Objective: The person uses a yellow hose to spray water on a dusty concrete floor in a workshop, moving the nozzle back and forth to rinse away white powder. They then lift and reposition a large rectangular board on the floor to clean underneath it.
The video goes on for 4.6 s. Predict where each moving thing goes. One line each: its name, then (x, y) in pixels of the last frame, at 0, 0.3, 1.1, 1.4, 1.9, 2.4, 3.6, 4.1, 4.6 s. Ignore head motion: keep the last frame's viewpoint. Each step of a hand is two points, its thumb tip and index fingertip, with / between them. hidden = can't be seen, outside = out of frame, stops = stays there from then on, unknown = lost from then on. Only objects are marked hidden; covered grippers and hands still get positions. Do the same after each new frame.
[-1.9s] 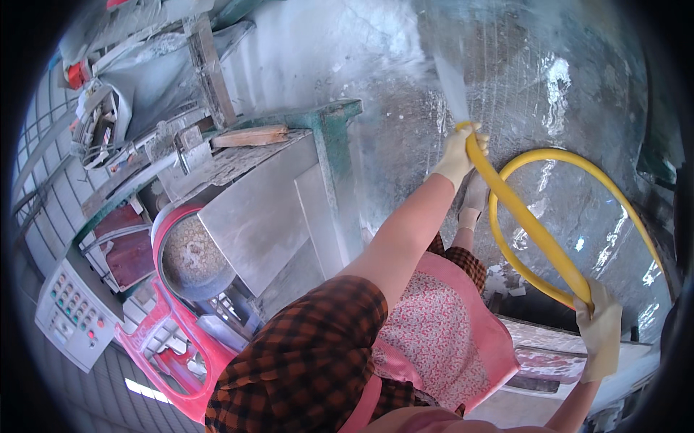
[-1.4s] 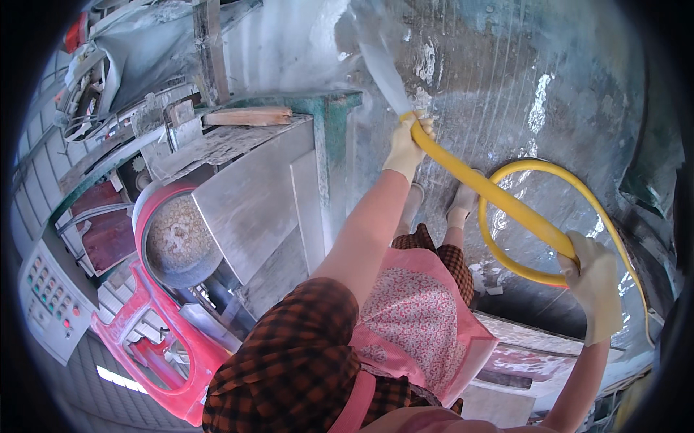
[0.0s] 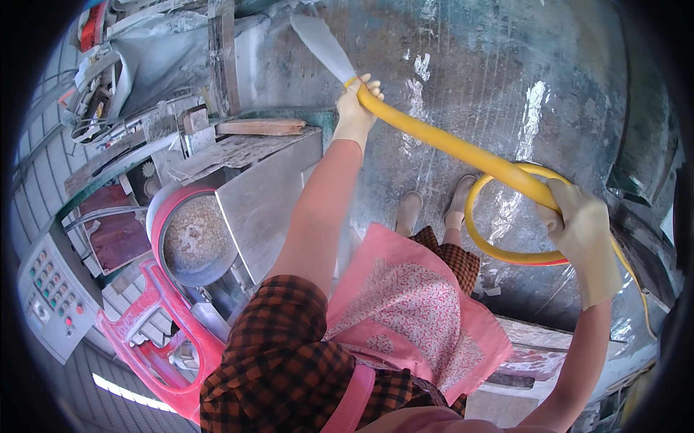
yellow hose: (464, 150) (483, 135) (524, 136) (542, 137) (505, 144) (581, 227) (593, 210) (594, 194) (556, 165)
left hand: (353, 80)/(367, 77) (374, 54)/(388, 52) (432, 28)/(445, 30) (452, 4)/(463, 11) (403, 19)/(418, 23) (575, 69)/(576, 73) (595, 63)/(596, 68) (583, 44)/(588, 51) (488, 16)/(492, 18)
right hand: (545, 205)/(553, 195) (568, 209)/(571, 191) (589, 235)/(596, 215) (592, 246)/(600, 227) (568, 233)/(578, 226) (569, 343)/(584, 332) (576, 316)/(588, 308) (581, 304)/(594, 296) (581, 270)/(592, 260)

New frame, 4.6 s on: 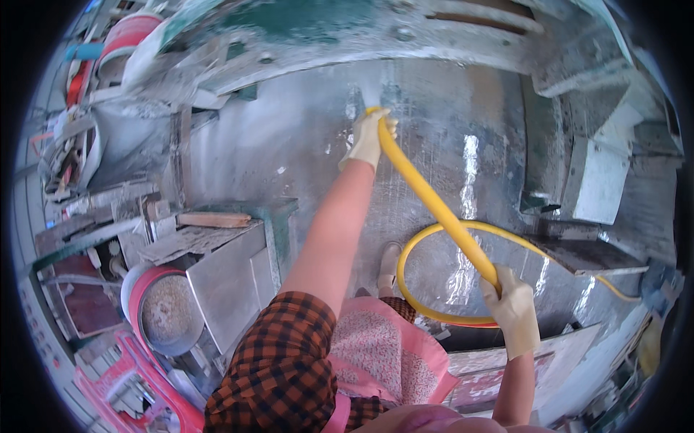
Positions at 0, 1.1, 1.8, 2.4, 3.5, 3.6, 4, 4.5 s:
yellow hose: (442, 213) (202, 167) (196, 16) hidden hidden hidden hidden hidden
left hand: (383, 110)/(387, 110) (179, 122)/(190, 120) (178, 32)/(190, 33) outside unknown
right hand: (485, 281)/(492, 271) (155, 216)/(162, 176) unknown

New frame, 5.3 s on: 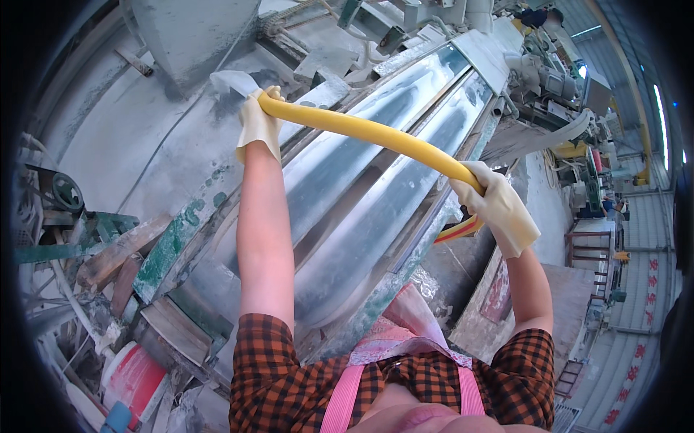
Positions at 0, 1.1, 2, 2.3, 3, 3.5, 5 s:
yellow hose: (375, 132) (370, 175) (431, 174) (437, 158) (460, 142) (477, 145) (484, 139)
left hand: (259, 90)/(269, 88) (243, 109)/(257, 111) (323, 99)/(334, 102) (325, 100)/(337, 100) (356, 59)/(367, 64) (392, 57)/(401, 62) (397, 55)/(406, 59)
right hand: (452, 182)/(456, 172) (444, 225)/(442, 209) (496, 246)/(493, 231) (512, 226)/(506, 215) (518, 223)/(513, 211) (525, 234)/(521, 223) (530, 230)/(527, 218)

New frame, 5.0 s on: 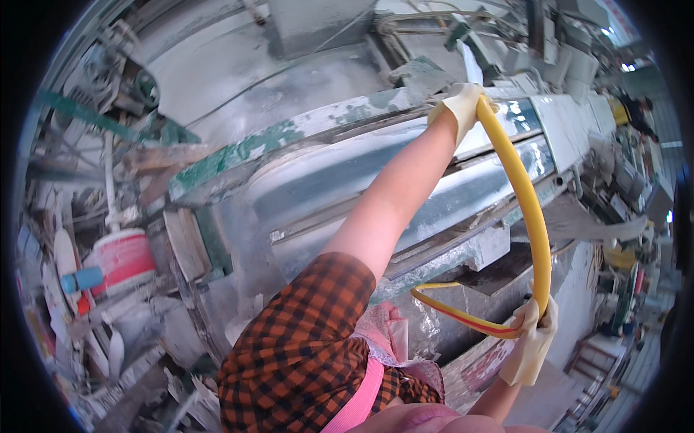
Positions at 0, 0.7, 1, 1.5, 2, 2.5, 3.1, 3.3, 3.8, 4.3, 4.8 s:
yellow hose: (526, 193) (363, 153) (366, 152) (371, 155) (361, 160) (362, 159) (349, 163) (342, 166) (321, 175) (290, 186) (315, 184)
left hand: (477, 87)/(485, 94) (261, 105)/(275, 101) (275, 103)/(290, 101) (277, 101)/(287, 100) (271, 110)/(280, 107) (273, 105)/(284, 103) (253, 109)/(263, 107) (250, 113)/(259, 111) (229, 125)/(238, 122) (202, 132)/(211, 131) (240, 119)/(251, 115)
right hand: (533, 300)/(536, 289) (432, 229)/(439, 217) (433, 238)/(443, 227) (435, 242)/(440, 230) (426, 249)/(437, 237) (428, 252)/(437, 240) (414, 250)/(423, 237) (407, 251)/(415, 239) (385, 252)/(397, 242) (353, 255)/(363, 242) (368, 273)/(376, 259)

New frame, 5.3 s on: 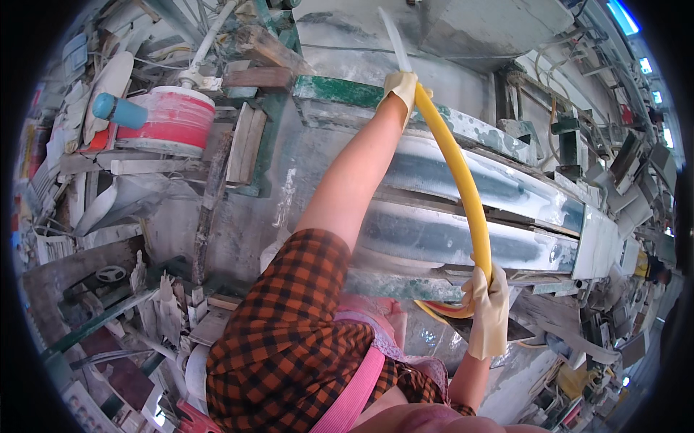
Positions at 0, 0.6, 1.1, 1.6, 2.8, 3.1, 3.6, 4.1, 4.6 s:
yellow hose: (462, 175) (458, 175) (460, 173) (452, 167) (396, 213) (418, 323) (323, 408) (269, 326) (276, 299)
left hand: (412, 76)/(418, 81) (409, 75)/(415, 80) (409, 71)/(413, 73) (400, 59)/(406, 59) (348, 60)/(359, 68) (236, 96)/(247, 91) (315, 351)/(303, 325) (309, 328)/(293, 316) (311, 359)/(305, 350)
right hand: (479, 269)/(476, 264) (478, 268)/(476, 263) (478, 267)/(475, 261) (477, 258)/(471, 251) (453, 258)/(446, 252) (451, 275)/(441, 264) (310, 303)/(307, 297) (277, 295)/(283, 290) (272, 241)/(281, 239)

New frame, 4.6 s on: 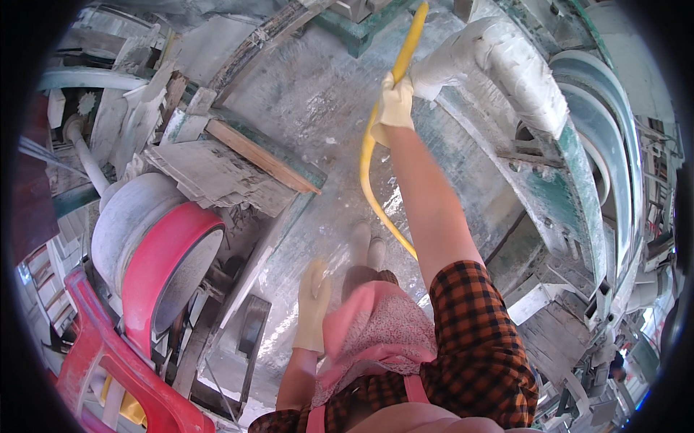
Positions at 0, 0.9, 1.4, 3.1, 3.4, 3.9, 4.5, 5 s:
yellow hose: (370, 135) (305, 102) (305, 102) (305, 102) (305, 102) (333, 122) (345, 85) (385, 78)
left hand: (326, 280)/(320, 263) (512, 213)/(497, 203) (459, 261)/(458, 254) (150, 132)/(169, 105) (307, 94)/(301, 95) (318, 92)/(304, 92) (353, 99)/(342, 108) (393, 82)/(381, 89)
right hand: (383, 72)/(388, 81) (418, 351)/(415, 347) (436, 355)/(438, 355) (523, 130)/(554, 99) (537, 147)/(557, 101) (549, 155)/(565, 113) (553, 188)/(582, 143) (547, 187)/(575, 140)

